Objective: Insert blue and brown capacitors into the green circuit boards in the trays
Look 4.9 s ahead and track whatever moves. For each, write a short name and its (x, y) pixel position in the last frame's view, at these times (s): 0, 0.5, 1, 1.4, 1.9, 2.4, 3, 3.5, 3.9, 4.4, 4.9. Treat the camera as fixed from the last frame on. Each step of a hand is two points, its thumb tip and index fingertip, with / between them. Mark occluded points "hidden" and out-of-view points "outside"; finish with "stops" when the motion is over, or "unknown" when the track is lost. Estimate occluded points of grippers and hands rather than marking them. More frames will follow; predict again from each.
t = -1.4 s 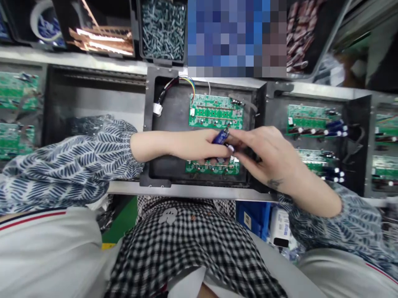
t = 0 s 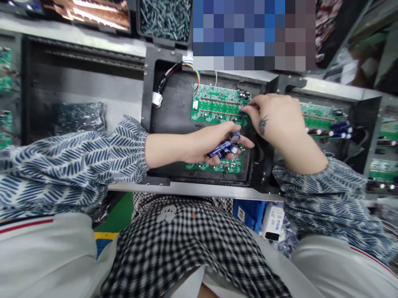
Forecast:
handful of blue capacitors: (225, 147) (221, 146) (223, 146) (223, 154) (230, 146) (224, 141) (224, 147) (226, 150) (225, 142) (221, 154) (215, 180)
blue capacitor: hidden hidden hidden (249, 119) (245, 119) (242, 121) stops
left hand: (242, 127)/(251, 147) (233, 124)/(247, 142) (236, 127)/(238, 142) (238, 146)/(240, 151) (240, 146)/(240, 147) (234, 123)/(233, 141) (236, 152)/(238, 156) (246, 138)/(239, 155) (241, 135)/(239, 142) (231, 137)/(236, 147) (222, 167)/(226, 172)
right hand: (244, 108)/(248, 108) (242, 112)/(249, 110) (230, 141)/(230, 123) (252, 119)/(244, 116) (247, 119)/(244, 117) (243, 121)/(237, 122) (258, 113)/(254, 114) (253, 113)/(251, 114) (248, 120)/(246, 115) (250, 121)/(257, 116) (246, 122)/(251, 122)

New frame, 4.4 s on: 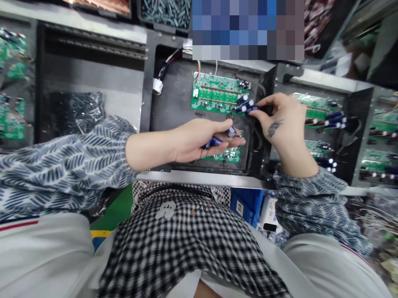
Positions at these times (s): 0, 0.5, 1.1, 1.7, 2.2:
handful of blue capacitors: (221, 139) (215, 166) (218, 182) (220, 178) (216, 178)
left hand: (231, 122)/(236, 131) (222, 153)/(226, 157) (228, 175)/(237, 170) (230, 171)/(237, 176) (220, 176)/(231, 173)
right hand: (249, 111)/(256, 106) (245, 111)/(250, 111) (239, 155)/(237, 150) (232, 152)/(233, 146) (237, 158)/(241, 157)

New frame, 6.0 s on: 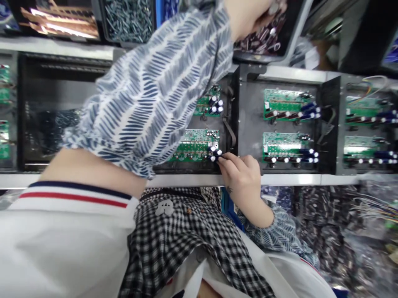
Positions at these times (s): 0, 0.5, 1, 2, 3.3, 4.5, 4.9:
handful of brown capacitors: hidden (201, 121) (157, 147) (155, 150) (159, 159) (164, 201) (164, 202)
right hand: (220, 161)/(216, 160) (208, 134)/(212, 110) (172, 108)/(169, 104) (162, 127)/(156, 117) (171, 138)/(160, 133) (184, 176)/(179, 170) (196, 158)/(197, 155)

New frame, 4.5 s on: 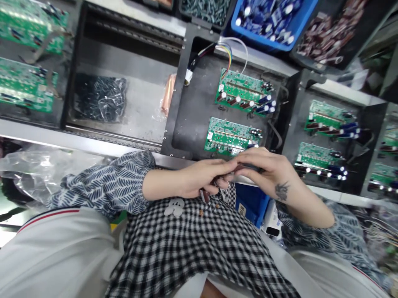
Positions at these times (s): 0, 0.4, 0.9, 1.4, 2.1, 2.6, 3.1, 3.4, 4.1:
black tray with circuit boards and coloured wires: (227, 103) (227, 103) (227, 103) (227, 103) (227, 103) (227, 103) (227, 103) (232, 111) (352, 123)
black tray with two circuit boards: (26, 54) (26, 54) (26, 54) (26, 54) (26, 54) (29, 61) (75, 75) (119, 80) (171, 98)
handful of brown capacitors: (213, 187) (200, 189) (207, 183) (205, 186) (203, 173) hidden hidden hidden hidden
brown capacitor: hidden hidden hidden (229, 148) (219, 152) hidden hidden hidden hidden
left hand: (245, 160)/(233, 174) (212, 197)/(208, 192) (224, 175)/(220, 187) (218, 184)/(217, 183) (206, 164)/(211, 176) (52, 116)/(31, 103) (136, 139)/(134, 122) (167, 150)/(165, 132) (222, 174)/(221, 167)
right hand: (237, 166)/(231, 160) (238, 153)/(236, 150) (232, 159)/(230, 147) (229, 150)/(227, 146) (215, 164)/(216, 153) (215, 146)/(214, 143) (211, 147)/(210, 143) (207, 150)/(208, 140) (214, 158)/(211, 149)

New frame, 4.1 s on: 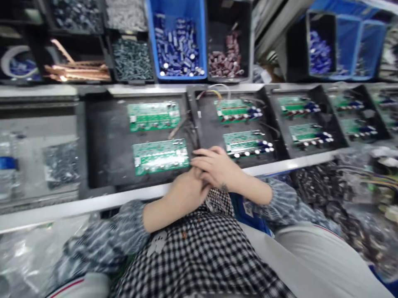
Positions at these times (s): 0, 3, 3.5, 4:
black tray with two circuit boards: (140, 139) (190, 130) stops
right hand: (195, 174)/(189, 167) (220, 101)/(219, 105) (214, 106)/(211, 106) (214, 106)/(218, 109)

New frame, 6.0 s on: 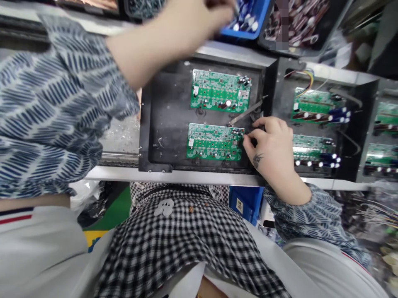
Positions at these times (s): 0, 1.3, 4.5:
right hand: (243, 136)/(244, 143) (251, 85)/(249, 81) (251, 137)/(246, 140)

